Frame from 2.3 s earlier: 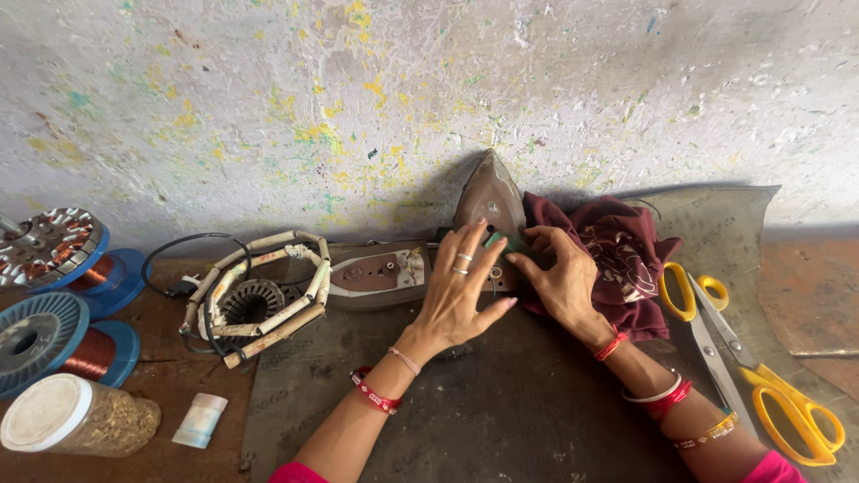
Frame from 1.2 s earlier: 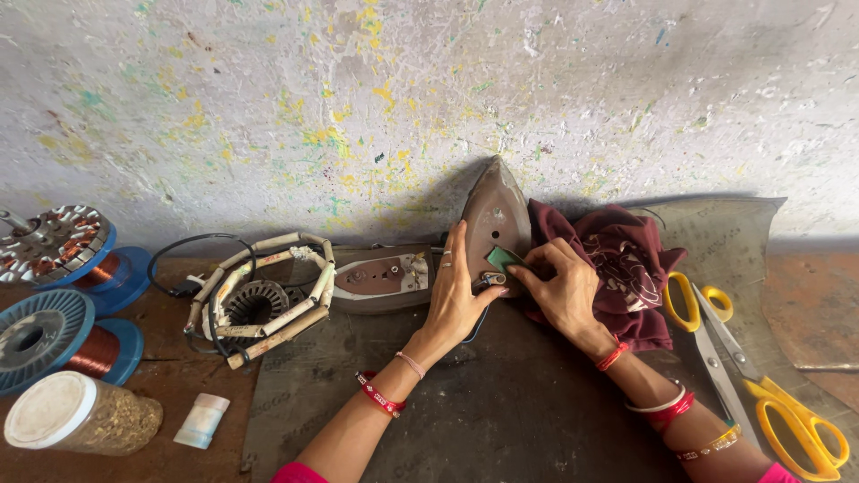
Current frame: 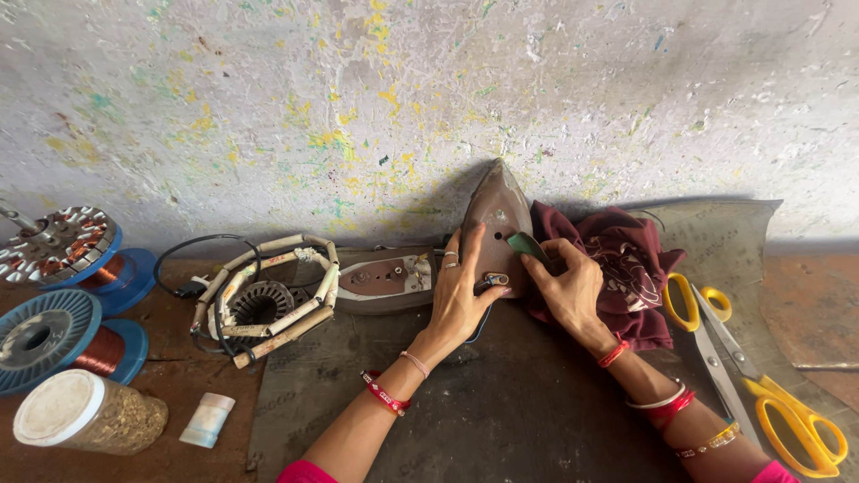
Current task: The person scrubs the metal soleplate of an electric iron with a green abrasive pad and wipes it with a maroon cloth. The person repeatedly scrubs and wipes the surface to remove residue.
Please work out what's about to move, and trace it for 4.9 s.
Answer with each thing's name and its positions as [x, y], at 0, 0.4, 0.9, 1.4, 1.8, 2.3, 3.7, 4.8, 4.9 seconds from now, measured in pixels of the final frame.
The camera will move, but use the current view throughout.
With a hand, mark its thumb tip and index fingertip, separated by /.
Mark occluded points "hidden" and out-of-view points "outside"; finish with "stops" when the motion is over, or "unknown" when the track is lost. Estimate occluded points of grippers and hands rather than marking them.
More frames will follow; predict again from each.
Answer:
green abrasive pad: [528, 248] [513, 256] [502, 207] [496, 216] [548, 223] [548, 239] [559, 253] [538, 257] [539, 257]
right hand: [527, 257]/[541, 252] [514, 258]/[537, 251] [505, 214]/[533, 218] [502, 217]/[527, 219] [542, 222]/[559, 214] [528, 247]/[537, 236] [530, 249]/[537, 247] [517, 262]/[531, 259] [514, 265]/[532, 262]

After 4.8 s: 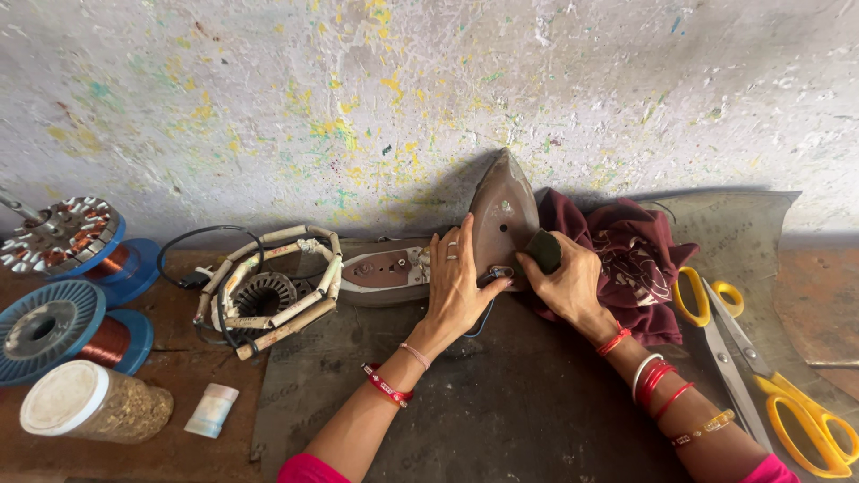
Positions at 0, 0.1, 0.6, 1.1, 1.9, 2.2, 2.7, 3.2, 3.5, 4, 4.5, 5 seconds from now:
green abrasive pad: [542, 251] [544, 251] [531, 231] [550, 252] [537, 242] [520, 199] [518, 204] [510, 188] [536, 206] [530, 161] [535, 235] [556, 202]
right hand: [521, 256]/[535, 253] [517, 259]/[536, 256] [515, 233]/[534, 226] [518, 260]/[548, 252] [512, 251]/[547, 249] [496, 210]/[531, 205] [497, 217]/[531, 210] [488, 201]/[522, 191] [513, 211]/[553, 213] [502, 175]/[538, 176] [508, 245]/[542, 245] [554, 202]/[566, 191]

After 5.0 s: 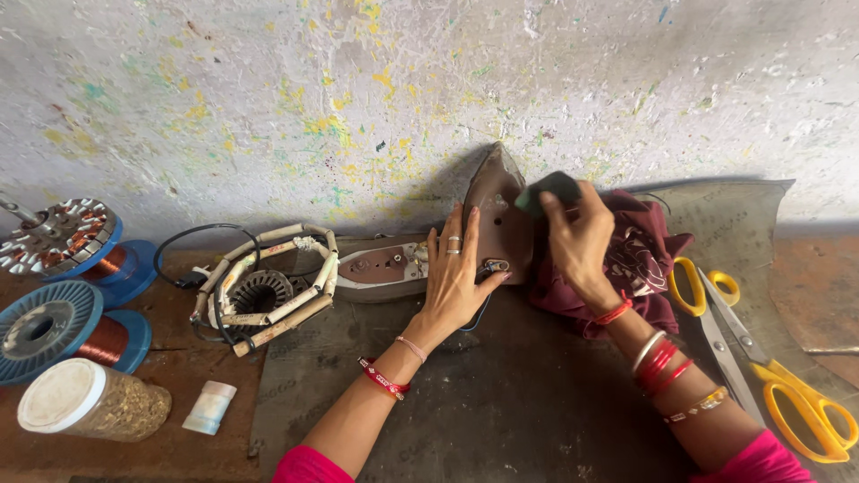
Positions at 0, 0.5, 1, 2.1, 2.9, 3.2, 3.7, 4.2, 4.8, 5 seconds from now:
green abrasive pad: [548, 195] [518, 228] [494, 249] [508, 224] [515, 228] [513, 228] [501, 237] [499, 250] [485, 255] [475, 258]
left hand: [506, 274]/[471, 207] [508, 276]/[478, 209] [485, 250]/[477, 248] [466, 240]/[461, 221] [481, 248]/[463, 215] [491, 259]/[469, 214] [502, 273]/[463, 210] [501, 274]/[455, 206] stops
right hand: [546, 195]/[557, 184] [529, 222]/[524, 204] [504, 247]/[500, 235] [510, 241]/[506, 221] [514, 237]/[529, 211] [508, 238]/[525, 212] [504, 240]/[513, 229] [504, 251]/[517, 241] [488, 254]/[496, 243] [486, 254]/[492, 245]

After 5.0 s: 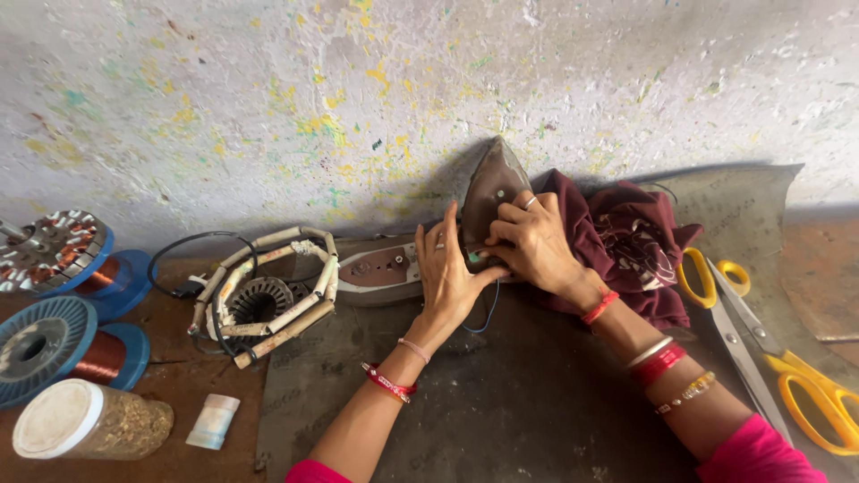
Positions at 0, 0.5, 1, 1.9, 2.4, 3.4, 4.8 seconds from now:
green abrasive pad: [479, 256] [480, 254] [485, 257] [501, 250] [491, 244] [480, 258] [568, 185]
left hand: [505, 272]/[451, 202] [506, 271]/[450, 201] [507, 272]/[453, 203] [508, 270]/[454, 202] [508, 272]/[454, 203] [508, 272]/[456, 205] [496, 174]/[483, 171]
right hand: [490, 252]/[496, 243] [489, 252]/[496, 241] [492, 254]/[501, 242] [505, 250]/[520, 240] [497, 248]/[511, 238] [488, 256]/[498, 241] [574, 176]/[579, 189]

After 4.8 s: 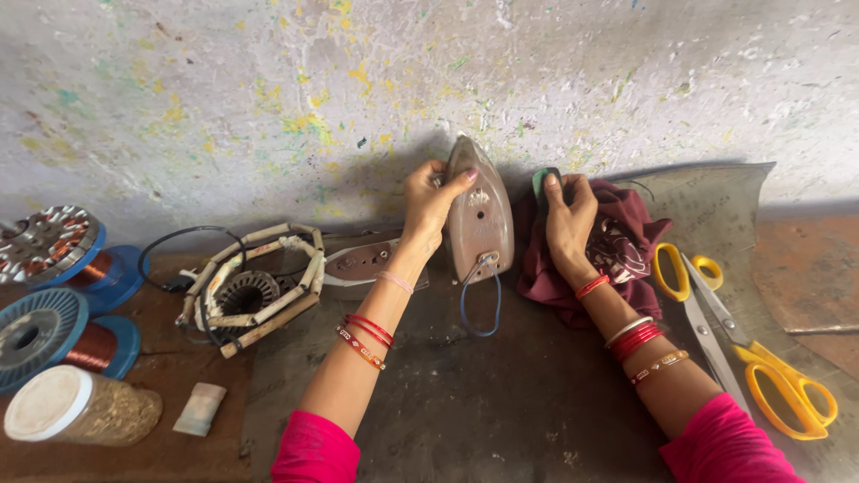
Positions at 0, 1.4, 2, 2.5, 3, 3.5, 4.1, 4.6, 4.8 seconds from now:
metal iron soleplate with blue wire: [479, 213] [424, 243] [450, 256] [448, 263] stops
green abrasive pad: [545, 185] [546, 188] [548, 189] [547, 189] [537, 192] [527, 199] stops
left hand: [474, 173]/[463, 170] [454, 279]/[447, 202] [478, 304]/[472, 220] [525, 300]/[527, 216] [506, 236]/[498, 238] [452, 247]/[475, 211] [458, 251]/[450, 244] [434, 240]/[430, 228] [433, 243]/[436, 236]
right hand: [551, 176]/[556, 189] [552, 178]/[556, 192] [554, 177]/[556, 192] [553, 179]/[556, 192] [544, 183]/[548, 193] [528, 189]/[538, 198] [525, 191]/[536, 199] [525, 194]/[534, 191] [525, 192]/[534, 190]

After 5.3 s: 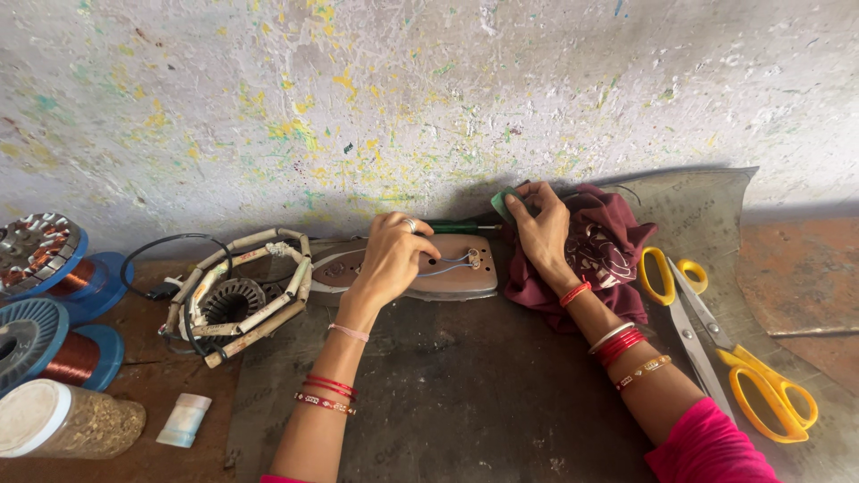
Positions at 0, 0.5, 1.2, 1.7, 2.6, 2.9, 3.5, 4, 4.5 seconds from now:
metal iron soleplate with blue wire: [434, 267] [434, 266] [429, 241] [423, 245] [421, 251] stops
green abrasive pad: [509, 203] [507, 203] [506, 203] [485, 238] [491, 249] stops
left hand: [413, 250]/[435, 258] [458, 302]/[431, 260] [453, 277]/[432, 229] [457, 275]/[433, 211] [459, 282]/[449, 221] [461, 281]/[451, 226] stops
right hand: [510, 196]/[520, 194] [511, 195]/[522, 191] [498, 209]/[513, 195] [477, 225]/[492, 212] [483, 228]/[494, 217] [479, 238]/[488, 220] [484, 238]/[493, 229] [479, 235]/[493, 232] [483, 244]/[499, 237]

